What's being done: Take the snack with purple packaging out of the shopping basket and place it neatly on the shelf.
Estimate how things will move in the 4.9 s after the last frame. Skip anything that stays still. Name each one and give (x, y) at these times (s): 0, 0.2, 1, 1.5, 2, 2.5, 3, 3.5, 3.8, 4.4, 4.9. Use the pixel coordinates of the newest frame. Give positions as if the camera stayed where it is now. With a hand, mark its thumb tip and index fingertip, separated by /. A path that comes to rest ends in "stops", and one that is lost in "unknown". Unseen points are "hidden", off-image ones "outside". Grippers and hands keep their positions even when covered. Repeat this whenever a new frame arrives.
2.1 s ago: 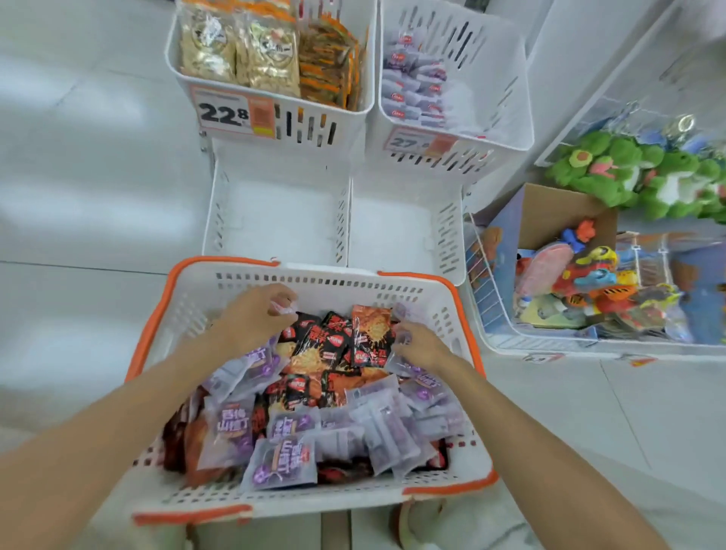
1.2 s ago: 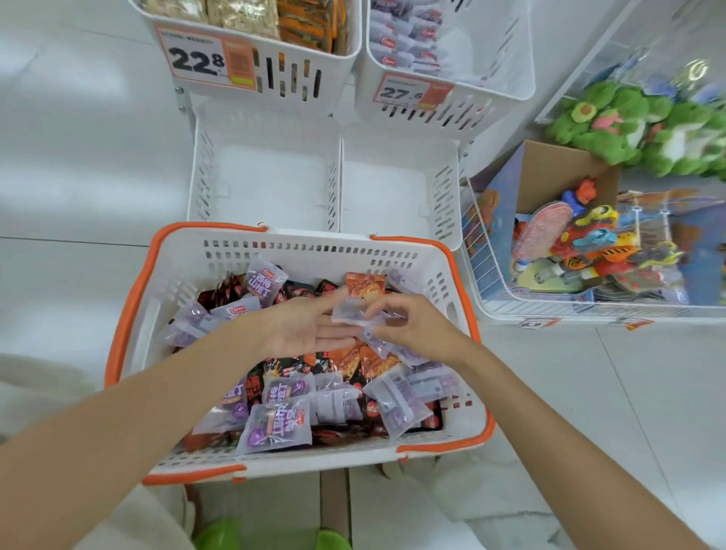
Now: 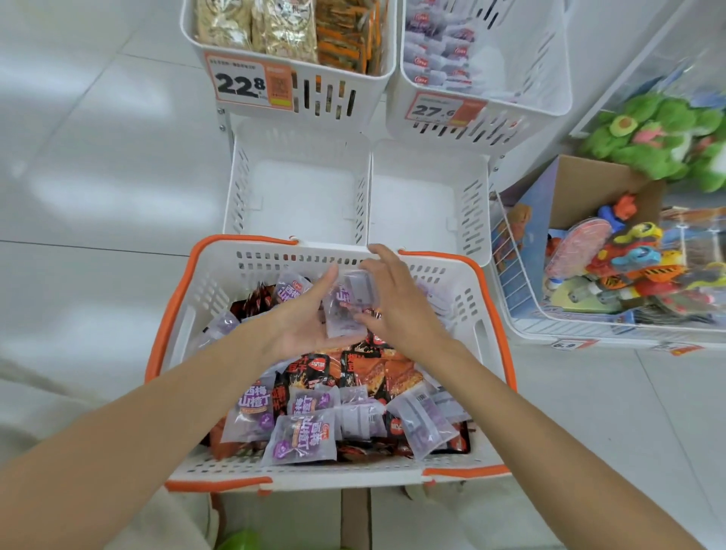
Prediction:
purple snack packet: (344, 306) (341, 290) (431, 188) (534, 45) (492, 102) (510, 88) (510, 88) (510, 88) (510, 88) (510, 88) hidden
purple snack packet: (355, 295) (349, 294) (462, 148) (553, 1) (502, 73) (521, 61) hidden hidden hidden hidden hidden
purple snack packet: (440, 371) (440, 371) (440, 371) (440, 371) (440, 371) (440, 371) (431, 361) (372, 328) (350, 319) (371, 286) (507, 82)
purple snack packet: (429, 334) (429, 334) (429, 334) (429, 334) (429, 334) (429, 334) (429, 334) (422, 335) (411, 338) (385, 280) (511, 86)
left hand: (343, 269)/(358, 288) (344, 278)/(331, 272) (424, 228)/(426, 166) (485, 105)/(482, 34) (482, 106)/(467, 51) (436, 166)/(442, 139) (321, 320)/(330, 301) (376, 332)/(378, 325) (358, 325)/(358, 306) (394, 299)/(374, 272) (508, 118)/(492, 35)
right hand: (354, 312)/(362, 264) (358, 307)/(356, 305) (443, 197)/(441, 131) (531, 57)/(535, 24) (481, 97)/(482, 87) (461, 195)/(457, 181) (413, 377)/(421, 357) (413, 314)/(413, 293) (413, 347)/(425, 322) (385, 285)/(384, 252) (518, 91)/(529, 59)

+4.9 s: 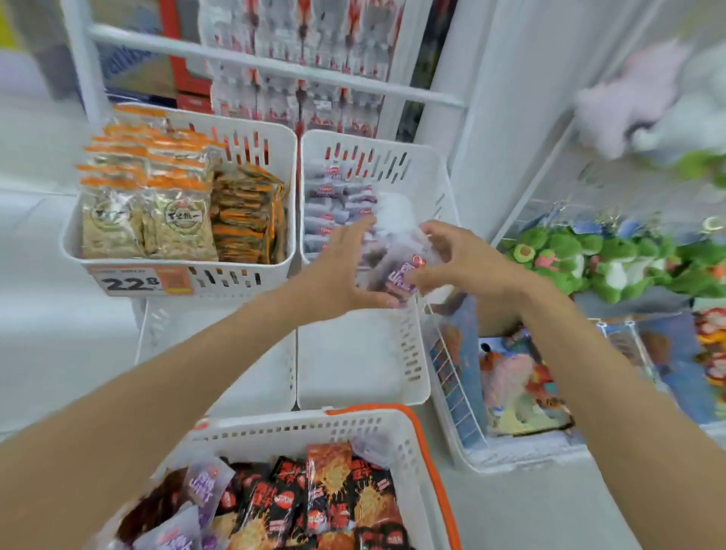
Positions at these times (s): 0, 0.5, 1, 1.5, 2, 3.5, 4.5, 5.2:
purple snack packet: (397, 266) (399, 225) (399, 230) hidden hidden hidden hidden hidden
purple snack packet: (403, 269) (400, 221) (397, 218) hidden hidden hidden hidden hidden
purple snack packet: (206, 482) (206, 482) (206, 482) (206, 482) (152, 481) (443, 188) (400, 205) hidden
left hand: (401, 306)/(378, 225) (382, 265)/(365, 207) (380, 250)/(369, 208) (209, 441)/(212, 425) (107, 530)/(102, 472) (386, 238)/(373, 181) (353, 209)/(346, 184) (274, 382)/(280, 360)
right hand: (406, 281)/(411, 251) (398, 236)/(394, 213) (404, 229)/(407, 203) (280, 474)/(289, 438) (175, 450)/(162, 457) (445, 191)/(451, 172) (392, 207)/(387, 202) (336, 385)/(329, 375)

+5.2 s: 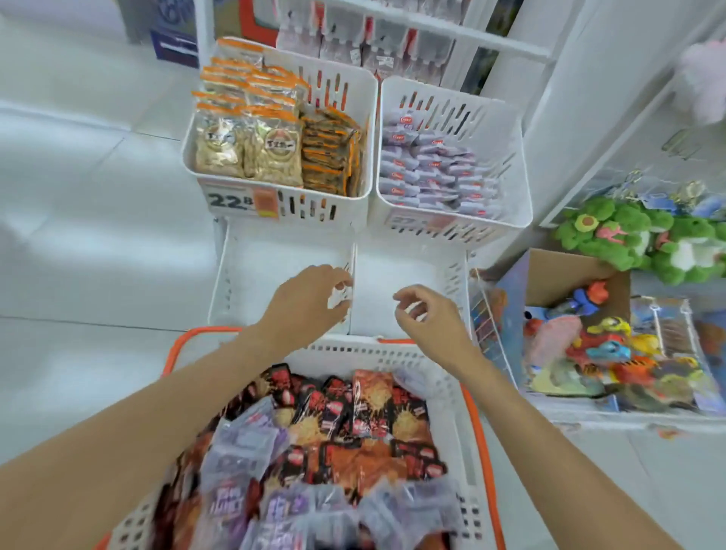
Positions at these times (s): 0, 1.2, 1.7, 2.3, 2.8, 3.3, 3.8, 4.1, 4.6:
purple snack packet: (236, 456) (203, 393) (231, 376) (336, 310) (499, 167) (467, 140) (463, 146) hidden hidden
purple snack packet: (255, 425) (258, 435) (275, 369) (361, 319) (505, 181) (470, 138) (484, 127) (462, 113) (426, 129)
left hand: (346, 299)/(351, 282) (204, 397)/(201, 385) (230, 387)/(227, 368) (336, 345)/(341, 298) (453, 185)/(462, 144) (427, 153)/(428, 107) (423, 146)/(424, 104) (418, 142)/(420, 104) (409, 140)/(405, 101)
right hand: (398, 310)/(393, 300) (253, 462)/(266, 445) (276, 366)/(269, 359) (353, 340)/(359, 275) (499, 183)/(509, 154) (473, 155)/(472, 124) (485, 129)/(489, 115) (469, 105)/(467, 95) (439, 130)/(437, 114)

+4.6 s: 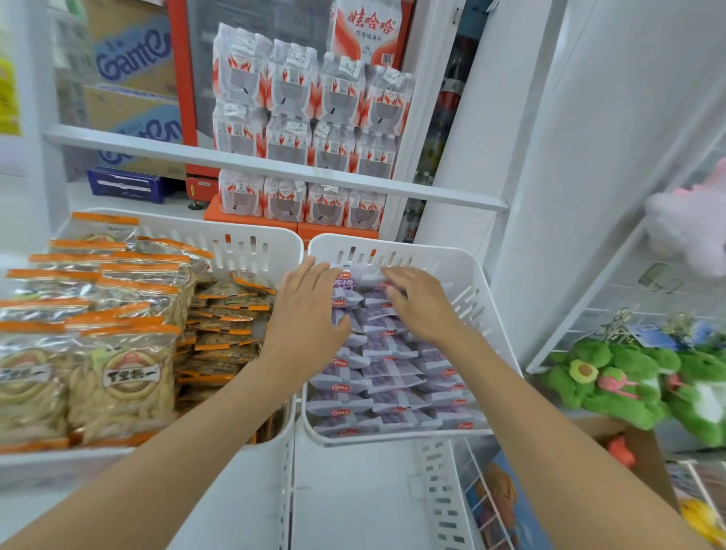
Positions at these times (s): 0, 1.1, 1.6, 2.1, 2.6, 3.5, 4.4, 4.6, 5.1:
purple snack packet: hidden outside outside outside outside (374, 285) (345, 265) stops
purple snack packet: outside outside outside outside outside (381, 291) (344, 287) (343, 296) (343, 296)
left hand: (350, 309)/(339, 263) outside outside outside outside (386, 285)/(364, 274) (334, 307)/(309, 263) (327, 358)/(305, 317) outside
right hand: (387, 286)/(382, 265) outside outside outside outside (390, 298)/(377, 297) (355, 290)/(370, 279) (378, 358)/(390, 336) outside

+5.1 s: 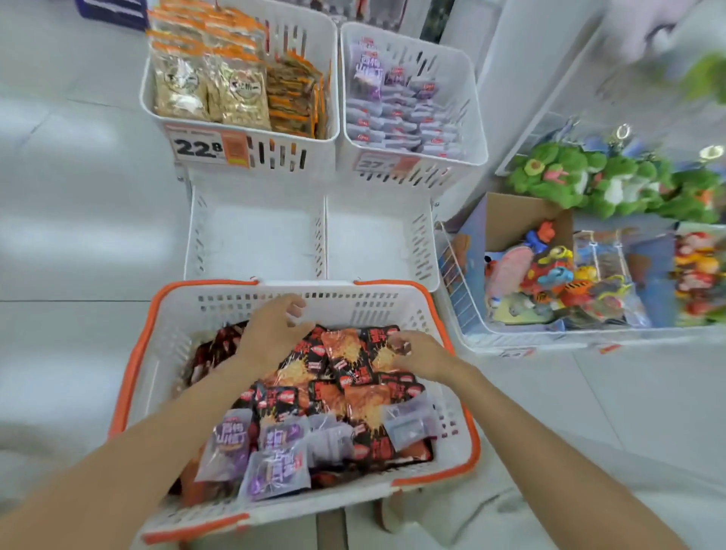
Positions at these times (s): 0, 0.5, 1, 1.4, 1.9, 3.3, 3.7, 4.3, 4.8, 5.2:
purple snack packet: (411, 421) (396, 380) (300, 342) (284, 347) (282, 318) (366, 159) (376, 73) (367, 60) (367, 60) hidden
purple snack packet: (330, 442) (330, 442) (330, 442) (338, 361) (307, 331) (371, 174) (380, 87) (367, 90) (374, 95) (374, 95)
left hand: (312, 327)/(307, 311) (334, 382)/(344, 329) (295, 367)/(295, 339) (295, 369)/(290, 338) (304, 311)/(313, 312) (372, 179)/(369, 163) (374, 94)/(364, 72) (363, 98)/(351, 46) (357, 118)/(350, 75) (301, 250)/(292, 218)
right hand: (393, 360)/(388, 341) (378, 371)/(388, 373) (334, 412)/(334, 388) (339, 347)/(343, 357) (312, 321)/(314, 311) (376, 157)/(372, 181) (379, 74)/(379, 93) (370, 94)/(371, 89) (374, 122)/(397, 92) (322, 260)/(322, 238)

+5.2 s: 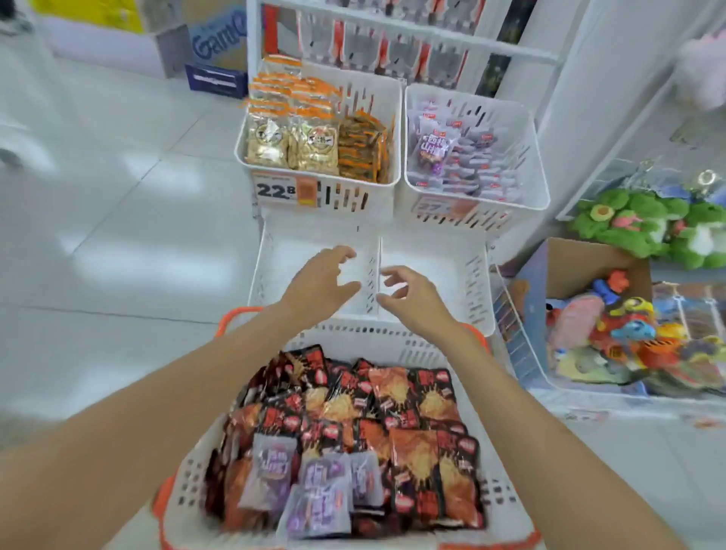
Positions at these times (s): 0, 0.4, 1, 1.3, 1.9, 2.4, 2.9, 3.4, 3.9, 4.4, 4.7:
purple snack packet: (323, 471) (320, 472) (303, 395) (299, 394) (355, 296) (466, 126) (439, 156) stops
purple snack packet: (364, 477) (364, 477) (364, 477) (349, 439) (367, 299) (470, 133) (437, 166) stops
purple snack packet: (270, 472) (270, 472) (270, 472) (270, 472) (270, 472) (270, 472) (270, 472) (270, 472) (270, 472) (270, 472) (273, 431)
left hand: (359, 283)/(352, 254) (266, 415)/(267, 390) (309, 400)/(303, 388) (306, 398)/(305, 388) (365, 295)/(361, 287) (465, 151)/(449, 139) (428, 160)/(418, 144) (428, 168)/(411, 136) (395, 224)/(391, 202) (249, 407)/(248, 390) (276, 431)/(264, 388)
right hand: (378, 295)/(379, 274) (327, 467)/(345, 457) (337, 430)/(336, 409) (365, 424)/(364, 431) (377, 278)/(368, 288) (477, 121)/(474, 124) (437, 163)/(444, 141) (436, 166)/(439, 158) (426, 231)/(436, 210) (283, 441)/(297, 402) (281, 434)/(308, 429)

